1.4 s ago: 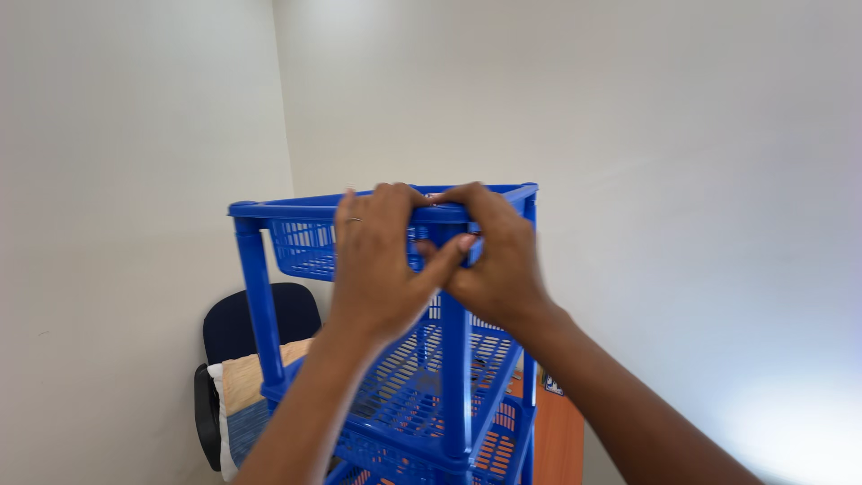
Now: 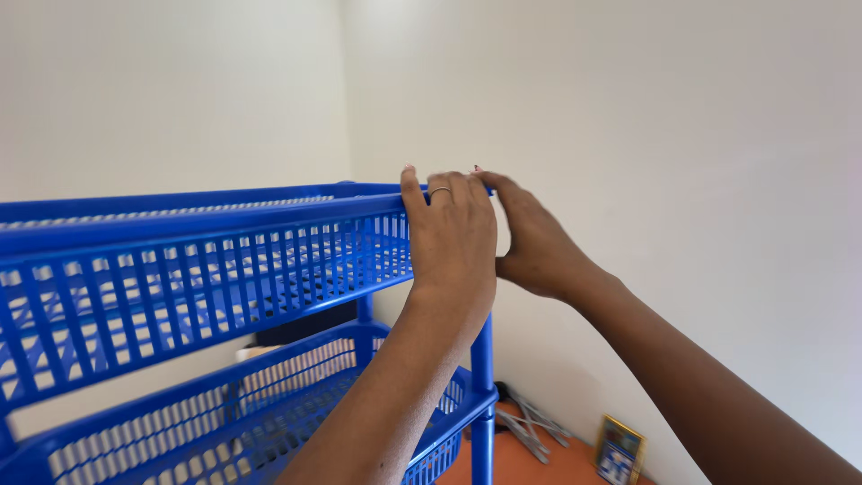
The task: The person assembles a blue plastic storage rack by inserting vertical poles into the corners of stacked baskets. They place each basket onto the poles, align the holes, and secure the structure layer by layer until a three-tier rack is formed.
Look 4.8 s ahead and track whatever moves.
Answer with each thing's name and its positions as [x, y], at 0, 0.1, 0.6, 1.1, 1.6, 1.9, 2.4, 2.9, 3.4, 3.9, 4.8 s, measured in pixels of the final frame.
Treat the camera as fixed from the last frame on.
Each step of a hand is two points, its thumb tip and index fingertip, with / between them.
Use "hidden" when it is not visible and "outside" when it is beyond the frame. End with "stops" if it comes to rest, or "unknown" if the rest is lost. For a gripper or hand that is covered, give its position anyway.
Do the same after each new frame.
blue plastic basket rack: [256, 350] [251, 343] [239, 371] [269, 337] [286, 350] [248, 392] [249, 416] [259, 415] [260, 409] [261, 394] [306, 366]
left hand: [468, 240]/[459, 169] [457, 241]/[458, 159] [453, 233]/[456, 179] [458, 148]/[428, 126] [405, 176]/[378, 163] [362, 193]/[341, 186] [331, 197]/[313, 192] [326, 194]/[316, 191] [346, 196]/[329, 192] [365, 196]/[349, 190] [436, 153]/[410, 156]
right hand: [476, 263]/[480, 169] [466, 254]/[470, 166] [445, 233]/[457, 178] [467, 210]/[451, 166] [395, 237]/[386, 194] [367, 233]/[357, 203] [365, 218]/[348, 209] [359, 227]/[346, 214] [366, 225]/[338, 204] [345, 225]/[336, 207] [405, 195]/[387, 172]

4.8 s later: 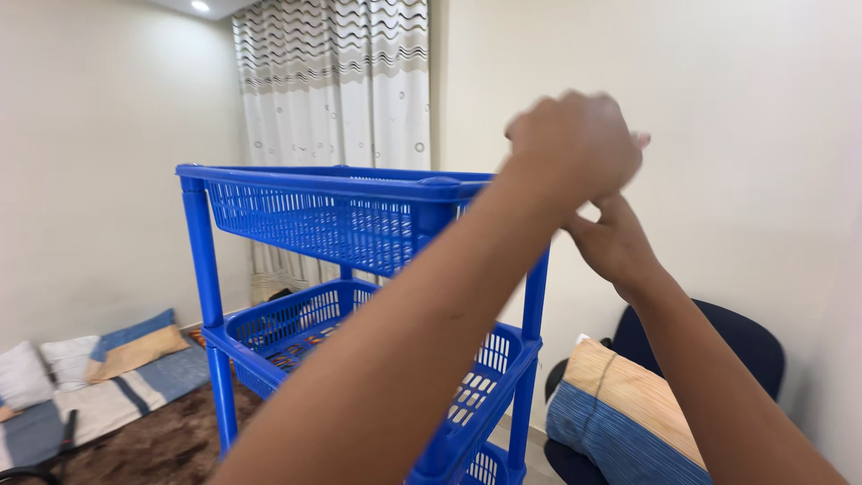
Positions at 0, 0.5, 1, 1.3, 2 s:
blue plastic basket rack: [357, 323] [309, 314] [278, 335] [278, 336] [280, 344]
left hand: [637, 142]/[592, 148] [277, 162]/[293, 135] [260, 166]/[276, 163] [258, 167]/[273, 161] [262, 180]/[280, 162]
right hand: [554, 210]/[560, 172] [394, 210]/[460, 131] [346, 242]/[382, 148] [359, 245]/[401, 152] [357, 249]/[408, 166]

